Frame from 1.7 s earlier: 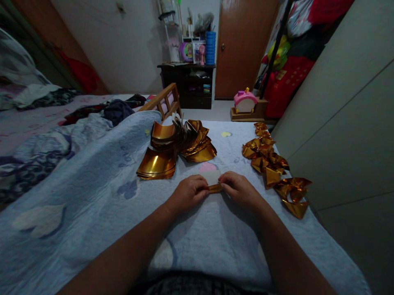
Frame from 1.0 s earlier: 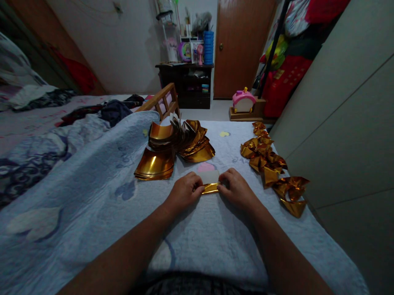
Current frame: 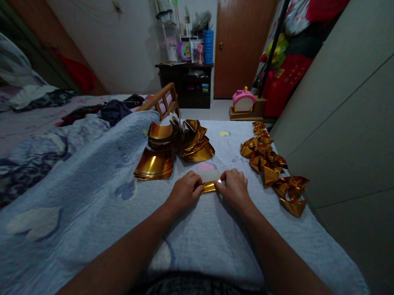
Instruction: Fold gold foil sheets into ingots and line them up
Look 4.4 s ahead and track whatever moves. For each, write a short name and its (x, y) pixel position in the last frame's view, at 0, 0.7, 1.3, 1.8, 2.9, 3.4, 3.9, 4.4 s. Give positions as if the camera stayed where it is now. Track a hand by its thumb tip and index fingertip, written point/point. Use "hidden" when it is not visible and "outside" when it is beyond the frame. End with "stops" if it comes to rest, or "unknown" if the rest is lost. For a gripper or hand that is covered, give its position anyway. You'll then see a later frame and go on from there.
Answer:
gold foil sheet with white backing: (210, 184) (210, 182) (208, 175) (209, 174) (209, 175) (210, 176) (211, 172) (210, 171)
left hand: (201, 186)/(201, 189) (202, 186)/(201, 188) (203, 178)/(197, 180) (203, 179)/(197, 180) (204, 181)/(199, 182) (204, 181)/(199, 182) (205, 180)/(199, 175) (202, 175)/(192, 166)
right hand: (218, 181)/(221, 180) (219, 182)/(220, 183) (220, 180)/(222, 168) (220, 178)/(224, 167) (215, 179)/(211, 179) (215, 180)/(212, 179) (218, 175)/(215, 174) (217, 176)/(213, 173)

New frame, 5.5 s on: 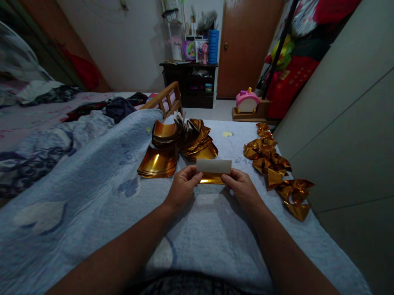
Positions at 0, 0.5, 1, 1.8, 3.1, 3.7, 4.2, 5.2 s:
gold foil sheet with white backing: (213, 172) (213, 172) (213, 172) (213, 173) (213, 173) (212, 177) (212, 178) (211, 180)
left hand: (205, 174)/(205, 172) (205, 174)/(205, 171) (204, 174)/(204, 172) (205, 174)/(205, 172) (205, 175)/(203, 171) (204, 179)/(205, 178) (202, 179)/(205, 175) (203, 184)/(208, 180)
right hand: (221, 176)/(216, 173) (221, 176)/(216, 174) (221, 176)/(216, 174) (221, 177)/(218, 173) (222, 177)/(218, 174) (223, 179)/(221, 177) (223, 179)/(224, 173) (206, 183)/(216, 179)

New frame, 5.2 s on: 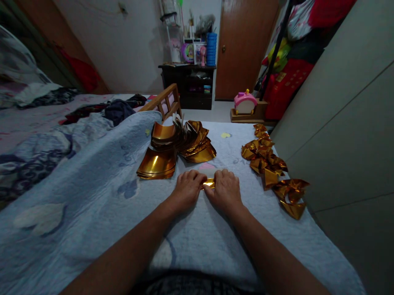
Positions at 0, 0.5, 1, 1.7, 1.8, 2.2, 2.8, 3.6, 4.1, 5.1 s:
left hand: (202, 184)/(206, 181) (201, 185)/(207, 181) (200, 185)/(206, 182) (201, 200)/(209, 190) (196, 203)/(204, 192) (200, 190)/(194, 185) (205, 173)/(203, 168) (199, 175)/(200, 164) (210, 198)/(208, 192) (211, 190)/(211, 193)
right hand: (205, 184)/(215, 180) (219, 184)/(228, 173) (227, 178)/(227, 176) (214, 184)/(213, 184) (214, 184)/(213, 184) (215, 184)/(213, 184) (215, 185)/(214, 180) (208, 191)/(206, 192) (216, 191)/(211, 191) (217, 188)/(216, 192)

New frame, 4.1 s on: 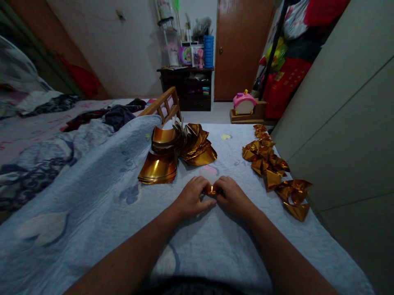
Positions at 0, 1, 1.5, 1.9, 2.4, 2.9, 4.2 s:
left hand: (212, 201)/(211, 195) (213, 193)/(213, 196) (211, 192)/(208, 195) (211, 191)/(210, 193) (211, 193)/(216, 191) (212, 193)/(216, 191) (208, 194)/(208, 173)
right hand: (218, 194)/(213, 194) (219, 191)/(218, 195) (219, 190)/(220, 193) (218, 189)/(220, 193) (218, 188)/(220, 192) (217, 189)/(218, 188) (218, 189)/(223, 178)

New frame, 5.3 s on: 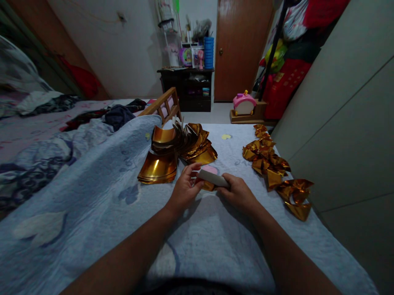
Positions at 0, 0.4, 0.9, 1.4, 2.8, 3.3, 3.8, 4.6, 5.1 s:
gold foil sheet with white backing: (211, 180) (213, 177) (214, 181) (215, 186) (210, 188) stops
left hand: (204, 182)/(202, 165) (208, 184)/(198, 159) (202, 189)/(213, 181) (216, 198)/(220, 198) (207, 198)/(205, 198) (209, 196)/(206, 199) stops
right hand: (221, 190)/(220, 188) (222, 177)/(229, 166) (222, 179)/(227, 171) (222, 185)/(220, 178) (211, 195)/(209, 198) stops

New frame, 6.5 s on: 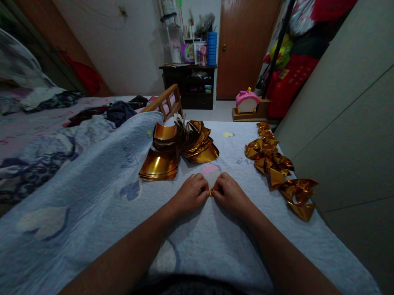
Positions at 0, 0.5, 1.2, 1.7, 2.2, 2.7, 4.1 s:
right hand: (214, 191)/(216, 193) (215, 191)/(215, 193) (216, 191)/(215, 192) (214, 190)/(213, 193) (212, 192)/(211, 187) (215, 192)/(203, 180) (221, 188)/(217, 187)

